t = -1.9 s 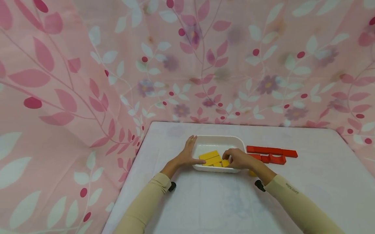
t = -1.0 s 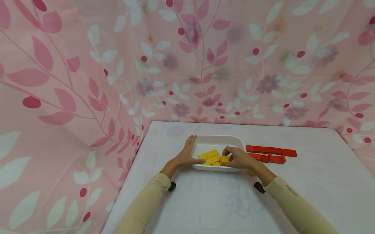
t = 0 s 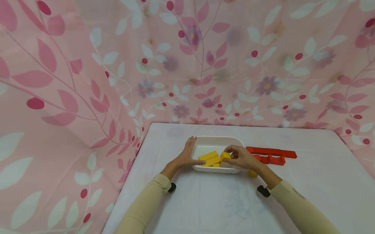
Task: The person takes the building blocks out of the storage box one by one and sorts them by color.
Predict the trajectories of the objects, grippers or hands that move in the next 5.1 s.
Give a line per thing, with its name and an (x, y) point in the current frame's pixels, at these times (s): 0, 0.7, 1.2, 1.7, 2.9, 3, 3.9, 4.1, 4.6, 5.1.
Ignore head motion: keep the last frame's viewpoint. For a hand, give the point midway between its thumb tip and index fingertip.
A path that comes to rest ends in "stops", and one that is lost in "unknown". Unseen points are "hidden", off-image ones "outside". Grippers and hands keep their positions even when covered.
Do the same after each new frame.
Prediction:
small yellow cube: (225, 157) (243, 156) (255, 159) (266, 165) (263, 170) stops
right hand: (223, 158) (241, 158) (253, 161) (264, 166) (260, 173) (260, 172) (259, 172) (261, 170) (267, 158) (246, 154)

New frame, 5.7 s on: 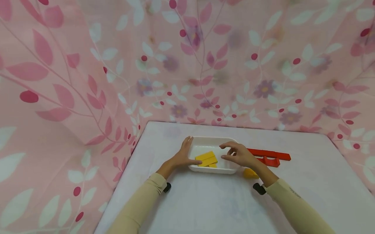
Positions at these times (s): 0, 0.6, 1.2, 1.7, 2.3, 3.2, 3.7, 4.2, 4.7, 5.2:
long yellow block: (204, 156) (204, 156) (204, 156) (205, 156) (205, 154) (206, 153) (206, 153) (206, 153) (206, 152) (209, 147)
right hand: (221, 154) (210, 152) (208, 153) (208, 156) (209, 155) (210, 155) (210, 156) (209, 156) (209, 155) (213, 151)

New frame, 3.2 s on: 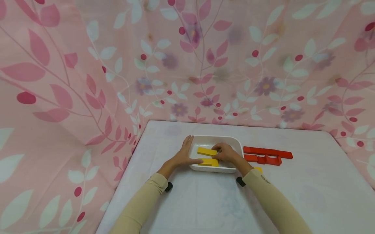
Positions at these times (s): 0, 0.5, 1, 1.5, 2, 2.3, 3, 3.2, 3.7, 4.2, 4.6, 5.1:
long yellow block: (207, 151) (207, 152) (207, 152) (206, 151) (210, 145) (214, 145) (233, 153) (240, 155) (260, 158) (269, 165) (273, 169) (274, 171)
right hand: (211, 154) (211, 155) (210, 154) (210, 154) (214, 150) (218, 149) (238, 156) (245, 159) (265, 162) (274, 168) (280, 171) (279, 174)

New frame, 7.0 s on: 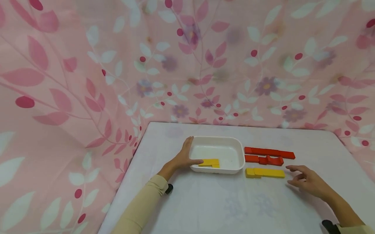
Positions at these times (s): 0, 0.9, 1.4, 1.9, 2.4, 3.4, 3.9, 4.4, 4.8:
right hand: (286, 176) (256, 157) (234, 156) (223, 156) (215, 156) (209, 156) (208, 158) (209, 161) (211, 163)

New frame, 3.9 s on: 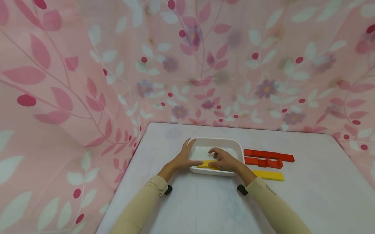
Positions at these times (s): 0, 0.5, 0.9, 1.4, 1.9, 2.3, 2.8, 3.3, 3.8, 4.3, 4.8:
long yellow block: (207, 164) (207, 164) (208, 163) (207, 162) (207, 163) (207, 162) (207, 160) (208, 153) (209, 151) (213, 152) (223, 151)
right hand: (207, 160) (209, 162) (210, 165) (209, 165) (209, 166) (209, 165) (209, 163) (210, 157) (211, 155) (215, 155) (226, 156)

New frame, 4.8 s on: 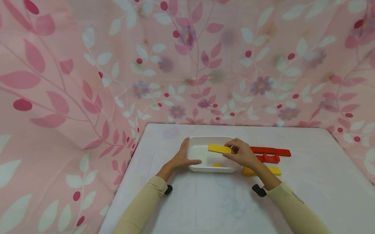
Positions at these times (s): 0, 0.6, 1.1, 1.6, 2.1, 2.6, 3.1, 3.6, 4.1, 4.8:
long yellow block: (220, 149) (250, 157) (266, 161) (281, 165) (291, 171) (295, 176) (293, 174) stops
right hand: (223, 153) (253, 161) (271, 165) (286, 168) (297, 175) (299, 177) (296, 177) (296, 176) (297, 158) (264, 156)

